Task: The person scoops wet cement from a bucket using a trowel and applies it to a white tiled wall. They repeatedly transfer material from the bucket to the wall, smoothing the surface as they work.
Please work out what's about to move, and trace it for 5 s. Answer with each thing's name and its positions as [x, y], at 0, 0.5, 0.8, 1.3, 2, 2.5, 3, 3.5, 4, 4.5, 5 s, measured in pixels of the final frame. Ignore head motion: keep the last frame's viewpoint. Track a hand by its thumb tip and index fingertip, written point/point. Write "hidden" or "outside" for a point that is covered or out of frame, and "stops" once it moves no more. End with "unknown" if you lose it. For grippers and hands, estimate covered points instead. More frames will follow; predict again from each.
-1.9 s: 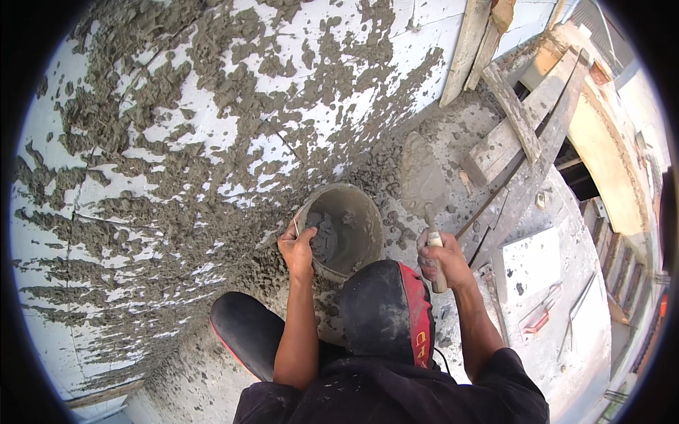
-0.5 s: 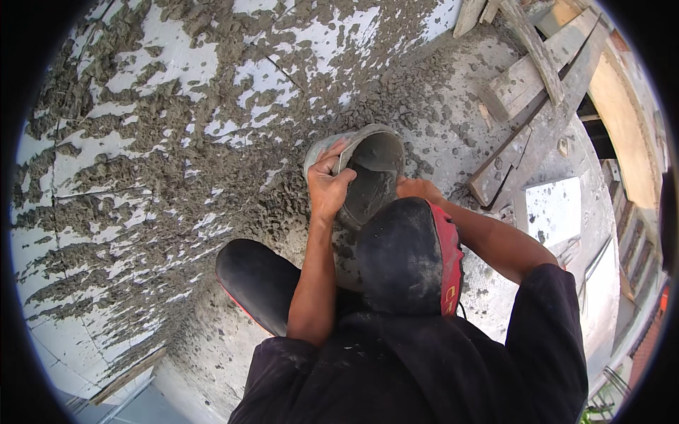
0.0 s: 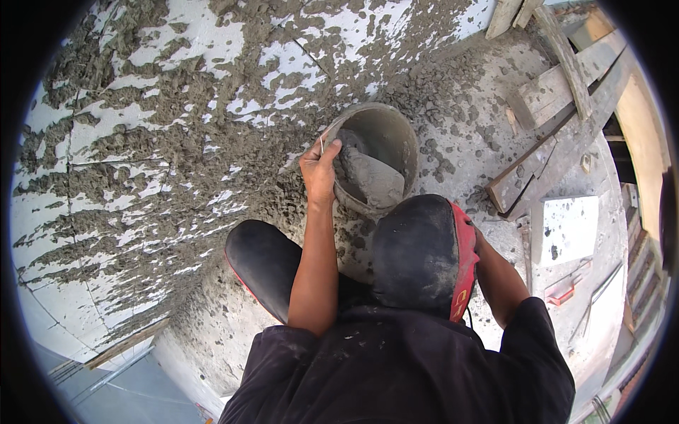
cement-coated grey bucket: [370, 158] [372, 155] [379, 154] [397, 156] [378, 152] [389, 155] [377, 146] [380, 141] [382, 142] [343, 192] [335, 191]
wooden-handled trowel: [377, 182] [631, 122] [582, 56] [427, 158] [396, 139] [402, 172] [394, 169] hidden [460, 174] [521, 70] [446, 126]
left hand: [336, 144]/[336, 135] [335, 135]/[334, 155] [346, 137]/[335, 164] [386, 123]/[384, 135] [356, 104]/[360, 119] [395, 122]/[393, 124] [344, 108]/[350, 129] [342, 105]/[341, 133] [334, 112]/[336, 139] [298, 187]/[297, 185] [298, 180]/[305, 210]
right hand: [423, 224]/[414, 221] [586, 131]/[590, 119] [537, 107]/[549, 100] [440, 185]/[443, 166] [423, 171]/[419, 156] [419, 194]/[424, 186] [429, 213]/[421, 208] [628, 128]/[634, 111] [468, 205]/[477, 186] [499, 84]/[506, 83] [459, 157]/[463, 141]

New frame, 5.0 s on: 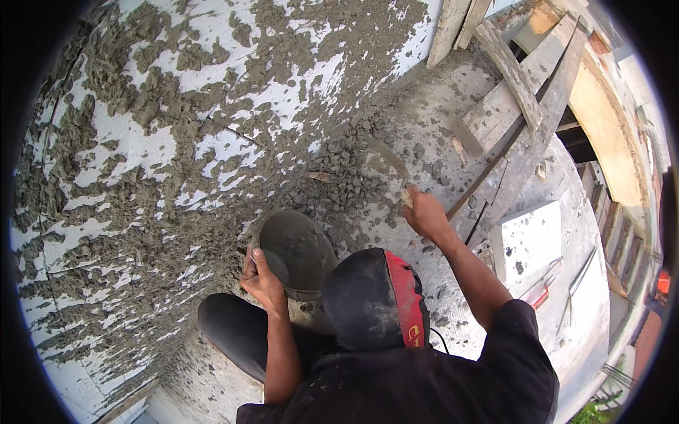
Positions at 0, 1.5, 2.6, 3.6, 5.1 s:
cement-coated grey bucket: [293, 254] [284, 256] [285, 241] [276, 272] [267, 278]
wooden-handled trowel: [396, 170] [384, 195] [384, 216] [478, 304] [450, 324]
left hand: [256, 249]/[267, 275] [232, 269]/[248, 261] [234, 214]/[247, 216] [184, 284]/[202, 265] [172, 291]/[189, 271]
right hand: [412, 199]/[414, 182] [401, 225]/[408, 213] [402, 253]/[411, 234] [451, 324]/[461, 319] [419, 336]/[427, 336]

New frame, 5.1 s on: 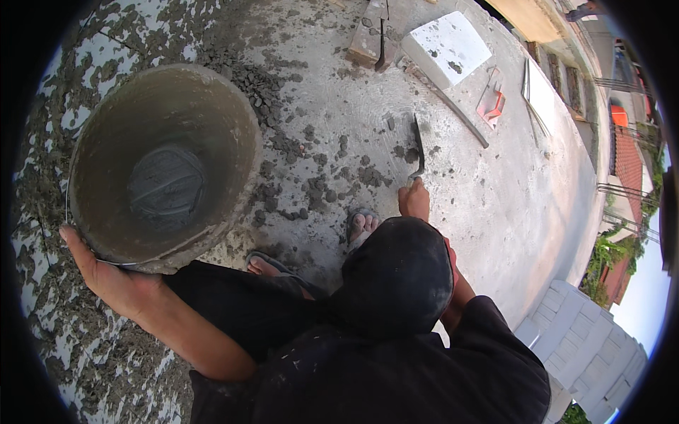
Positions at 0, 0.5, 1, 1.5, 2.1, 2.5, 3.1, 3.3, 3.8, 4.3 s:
cement-coated grey bucket: [165, 170] [149, 186] [132, 242] [194, 387] outside [294, 379] [297, 381] [294, 380] [298, 381] [336, 401]
wooden-handled trowel: [418, 157] [416, 182] [300, 29] [267, 68] [251, 106] [274, 120] [387, 135] [340, 161] [255, 184] [295, 209]
left hand: [69, 241]/[85, 213] [65, 269]/[77, 240] [76, 345]/[77, 313] outside outside [300, 417]/[299, 406] [298, 418]/[295, 408] [288, 414]/[288, 403] [299, 415]/[297, 404] outside/[354, 423]
right hand: [394, 188]/[403, 185] [404, 207]/[416, 202] [314, 53]/[320, 44] [285, 87]/[286, 73] [287, 116]/[277, 101] [296, 154]/[294, 142] [392, 187]/[396, 184] [342, 223]/[345, 216] [294, 190]/[270, 191] [189, 174]/[176, 173]

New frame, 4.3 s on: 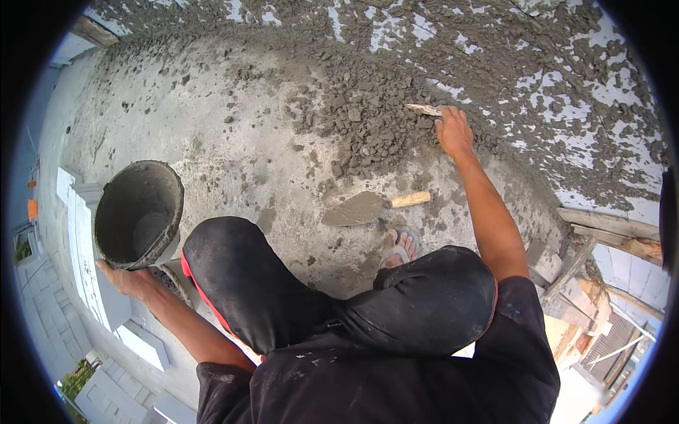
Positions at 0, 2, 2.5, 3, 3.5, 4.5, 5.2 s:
cement-coated grey bucket: [139, 215] hidden [141, 386] [101, 301] [241, 187] [321, 146] [269, 156]
wooden-handled trowel: [373, 207] [302, 276] [316, 181] [374, 171] [416, 150] [390, 145] [435, 169]
right hand: [436, 122]/[440, 110] [333, 276]/[335, 273] [338, 204]/[342, 206] [401, 189]/[405, 188] [427, 184]/[427, 179] [397, 178]/[403, 163] [422, 199]/[427, 197]

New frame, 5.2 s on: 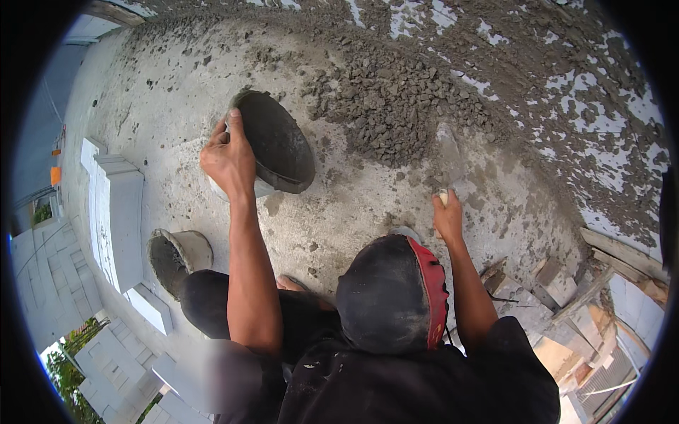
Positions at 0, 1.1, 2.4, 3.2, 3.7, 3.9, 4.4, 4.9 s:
cement-coated grey bucket: [265, 145] [289, 141] [282, 138] [275, 139] [283, 136] stops
wooden-handled trowel: [448, 164] [458, 142] [390, 53] [427, 126] [466, 116] [484, 119] [490, 152] [439, 123]
left hand: [224, 118]/[223, 131] [256, 92]/[251, 107] [265, 91]/[268, 114] [255, 95]/[260, 117] [257, 92]/[263, 117] stops
right hand: [432, 196]/[439, 193] [430, 146]/[445, 150] [417, 78]/[414, 71] [467, 142]/[465, 132] [489, 141]/[490, 133] [494, 148]/[496, 141] [505, 172]/[511, 164] [460, 156]/[464, 150]

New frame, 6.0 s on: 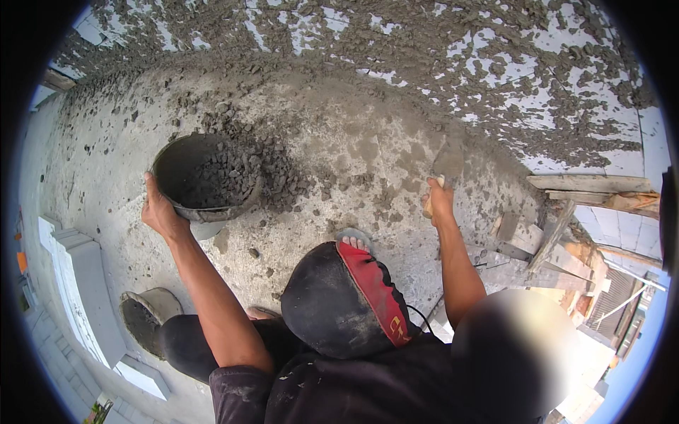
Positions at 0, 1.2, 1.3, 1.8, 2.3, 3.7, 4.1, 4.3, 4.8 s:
cement-coated grey bucket: [208, 180] [165, 232] stops
wooden-handled trowel: [443, 170] [274, 203] [298, 196] [287, 125] [269, 136] [281, 104] [236, 146] [246, 77] [195, 105]
left hand: [148, 180]/[162, 175] [71, 323]/[66, 313] [70, 329]/[70, 310] [66, 345]/[63, 305] [76, 328]/[70, 291] [88, 353]/[84, 331] [81, 307]/[87, 287] [87, 336]/[87, 322] [86, 294]/[90, 281]
right hand: [424, 177]/[426, 179] [310, 210]/[311, 197] [332, 200]/[332, 185] [316, 128]/[320, 113] [293, 145]/[304, 132] [296, 132]/[308, 125] [252, 146]/[264, 139] [247, 83]/[261, 77] [203, 113]/[211, 98]

